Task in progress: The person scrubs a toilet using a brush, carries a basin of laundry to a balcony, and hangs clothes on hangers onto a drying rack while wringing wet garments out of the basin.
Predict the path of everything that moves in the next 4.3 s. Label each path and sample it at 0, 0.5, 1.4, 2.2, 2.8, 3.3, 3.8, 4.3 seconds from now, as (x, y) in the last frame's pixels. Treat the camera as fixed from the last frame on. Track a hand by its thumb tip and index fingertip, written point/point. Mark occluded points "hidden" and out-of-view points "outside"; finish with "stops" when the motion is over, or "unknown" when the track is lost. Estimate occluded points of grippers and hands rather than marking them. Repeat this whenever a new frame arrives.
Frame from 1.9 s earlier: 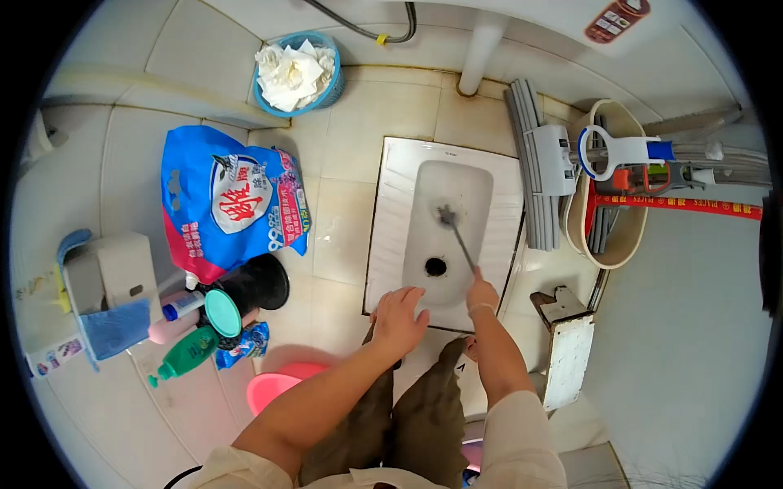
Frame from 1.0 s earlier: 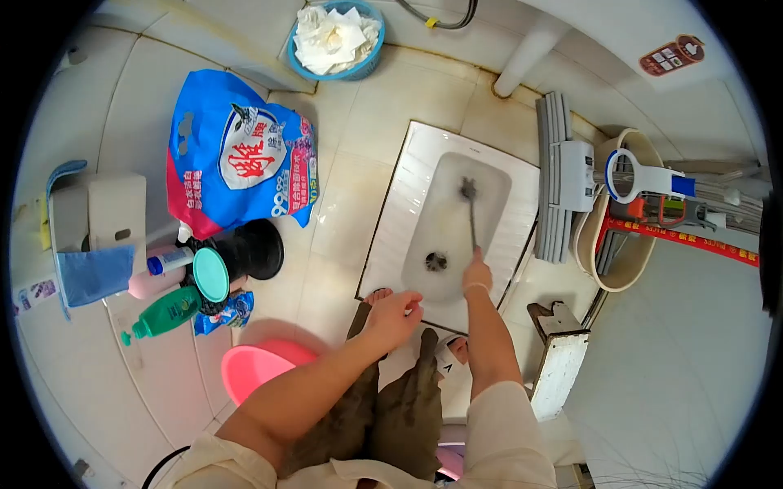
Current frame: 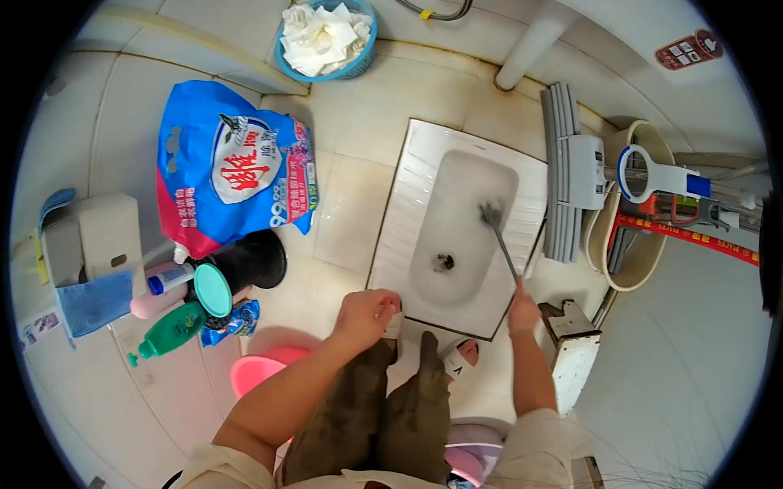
pink basin of laundry: (465, 467) (465, 467) (465, 467) (465, 467) (465, 467) (465, 467) (465, 467) (447, 480)
left hand: (392, 308)/(393, 301) (412, 321)/(411, 312) unknown
right hand: (518, 300)/(518, 276) (494, 302)/(496, 281) unknown

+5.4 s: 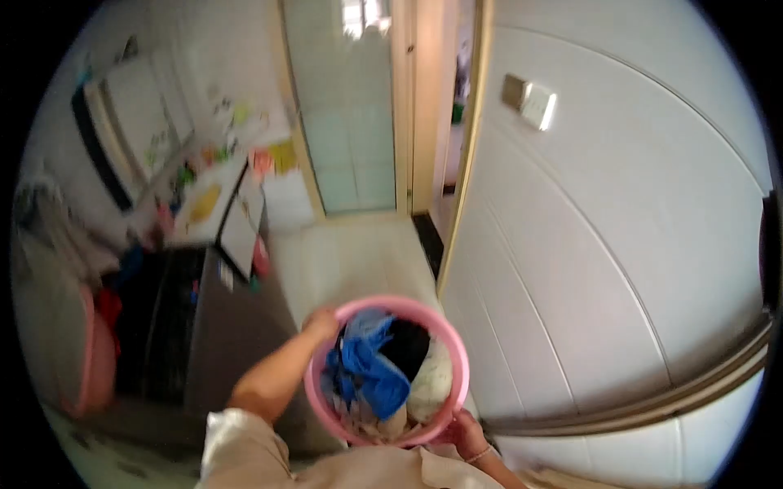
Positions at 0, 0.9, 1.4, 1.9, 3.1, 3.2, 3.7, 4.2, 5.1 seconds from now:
pink basin of laundry: (387, 373) (375, 321) (364, 319) (418, 278) (484, 141) (479, 130) (453, 95) (469, 82) (537, 83)
black shorts: (405, 346) (398, 319) (390, 320) (442, 283) (487, 137) (480, 127) (450, 93) (468, 81) (540, 84)
left hand: (336, 323)/(333, 320) (370, 257)/(377, 257) (365, 254)/(368, 254) (431, 216)/(433, 217) (464, 119)/(463, 121) (458, 112)/(457, 113) (426, 92)/(425, 92) (450, 76)/(450, 76) (531, 72)/(532, 73)
right hand: (459, 408)/(441, 412) (503, 253)/(518, 216) (527, 402)/(580, 421) (460, 310)/(464, 305) (509, 134)/(512, 133) (503, 124)/(505, 123) (469, 93)/(469, 92) (486, 82)/(487, 83) (547, 87)/(551, 89)

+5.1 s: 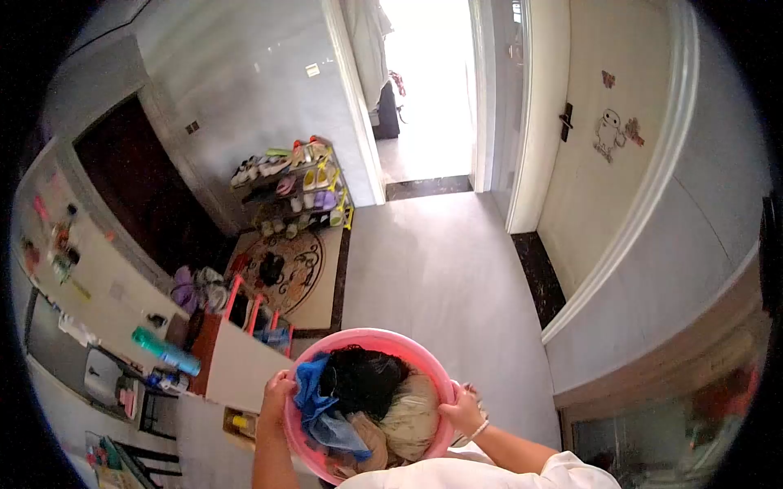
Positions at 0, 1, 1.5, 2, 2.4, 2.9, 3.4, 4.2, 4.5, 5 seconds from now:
pink basin of laundry: (369, 407) (439, 112) (424, 102) (429, 91) (423, 85) (426, 80) (418, 71) (418, 66) (417, 62) (413, 56)
black shorts: (363, 379) (436, 109) (420, 102) (427, 90) (419, 85) (426, 80) (416, 71) (416, 66) (416, 61) (411, 56)
left hand: (292, 383)/(296, 377) (410, 116)/(408, 116) (404, 112)/(402, 111) (412, 95)/(412, 95) (409, 91)/(408, 91) (415, 83)/(414, 83) (408, 74)/(407, 75) (410, 67)/(409, 68) (410, 63)/(409, 64) (406, 59)/(405, 59)
right hand: (439, 403)/(442, 380) (468, 108)/(469, 108) (444, 96)/(444, 97) (447, 87)/(448, 88) (435, 81)/(435, 82) (440, 79)/(440, 79) (428, 69)/(428, 70) (426, 65)/(426, 65) (425, 60)/(425, 61) (420, 55)/(420, 55)

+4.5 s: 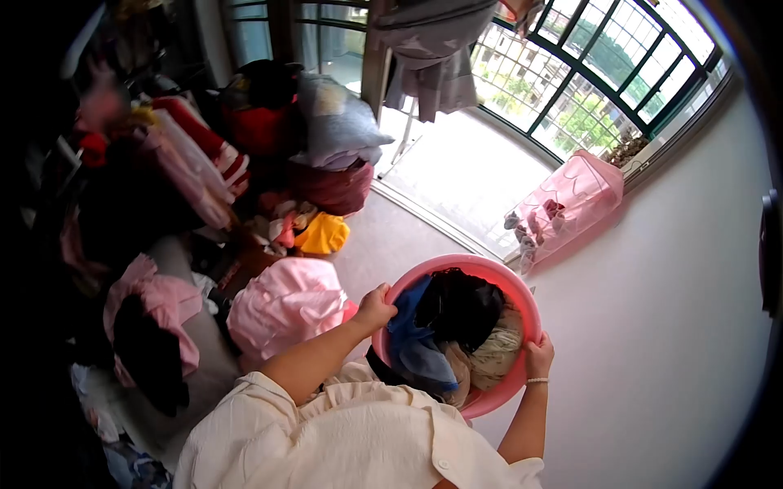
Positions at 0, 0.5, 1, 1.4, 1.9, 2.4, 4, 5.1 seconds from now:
pink basin of laundry: (455, 336) (508, 175) (486, 95) (497, 86) (480, 68) (479, 25) stops
black shorts: (461, 308) (507, 145) (482, 76) (493, 71) (474, 56) (472, 18) (476, 11) (465, 16)
left hand: (394, 309)/(395, 296) (464, 149)/(463, 144) (454, 82)/(454, 79) (473, 74)/(472, 72) (461, 66)/(458, 64) (462, 23)/(460, 22) (479, 16)/(478, 16) unknown
right hand: (531, 342)/(532, 335) (559, 165)/(558, 164) (520, 83)/(520, 84) (522, 77)/(523, 78) (493, 53)/(494, 54) (488, 14)/(490, 14) (493, 6)/(493, 6) unknown

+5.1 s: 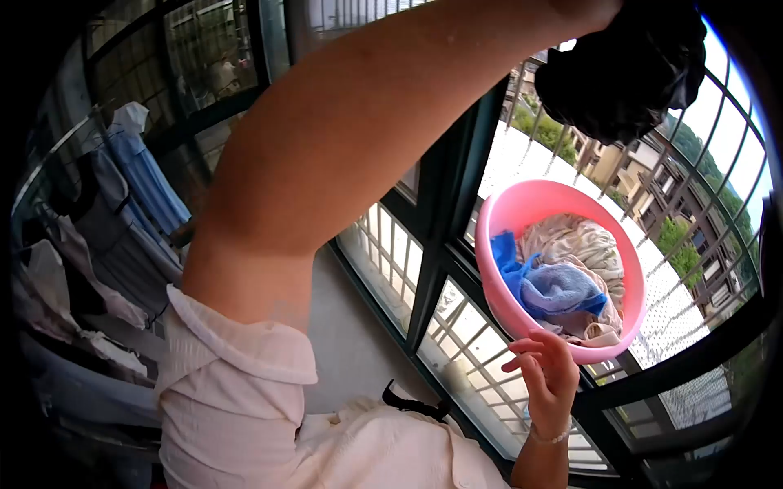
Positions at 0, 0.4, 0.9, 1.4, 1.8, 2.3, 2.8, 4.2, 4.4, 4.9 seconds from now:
black shorts: (405, 299) (348, 329) (255, 283) (210, 259) (219, 227) (202, 194) (172, 203) (169, 185) (170, 194) (166, 193)
light blue plastic hanger: hidden hidden hidden hidden hidden hidden hidden (153, 168) (156, 197) (144, 186)

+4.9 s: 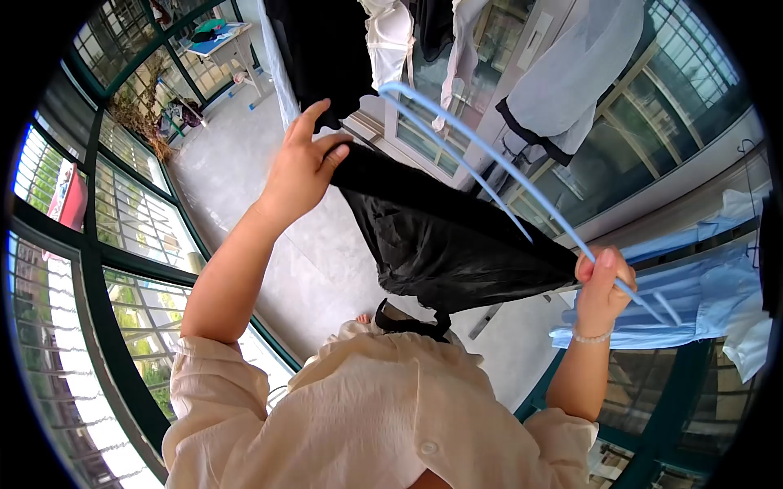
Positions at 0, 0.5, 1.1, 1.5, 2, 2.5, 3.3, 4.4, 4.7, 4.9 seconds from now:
black shorts: (440, 238) (482, 244) (473, 268) (471, 263) (510, 283) (607, 283) (660, 183) stops
light blue plastic hanger: (526, 196) (567, 208) (530, 232) (530, 219) (556, 242) (704, 208) hidden hidden hidden hidden
blue dress with white sleeves on a hanger: (685, 293) (685, 293) (685, 293) (685, 293) (685, 293) (685, 293) (708, 309) (700, 341) (661, 389) (609, 397)
left hand: (345, 147)/(348, 138) (387, 192)/(403, 177) (503, 204)/(505, 141) (486, 194)/(478, 171) (507, 207)/(503, 187) (528, 225)/(538, 175) (388, 269)/(390, 260) outside unknown
right hand: (603, 249)/(587, 266) (626, 258)/(622, 275) (544, 237)/(551, 252) (588, 275)/(579, 286) (658, 359)/(673, 334) (732, 332)/(740, 333) unknown

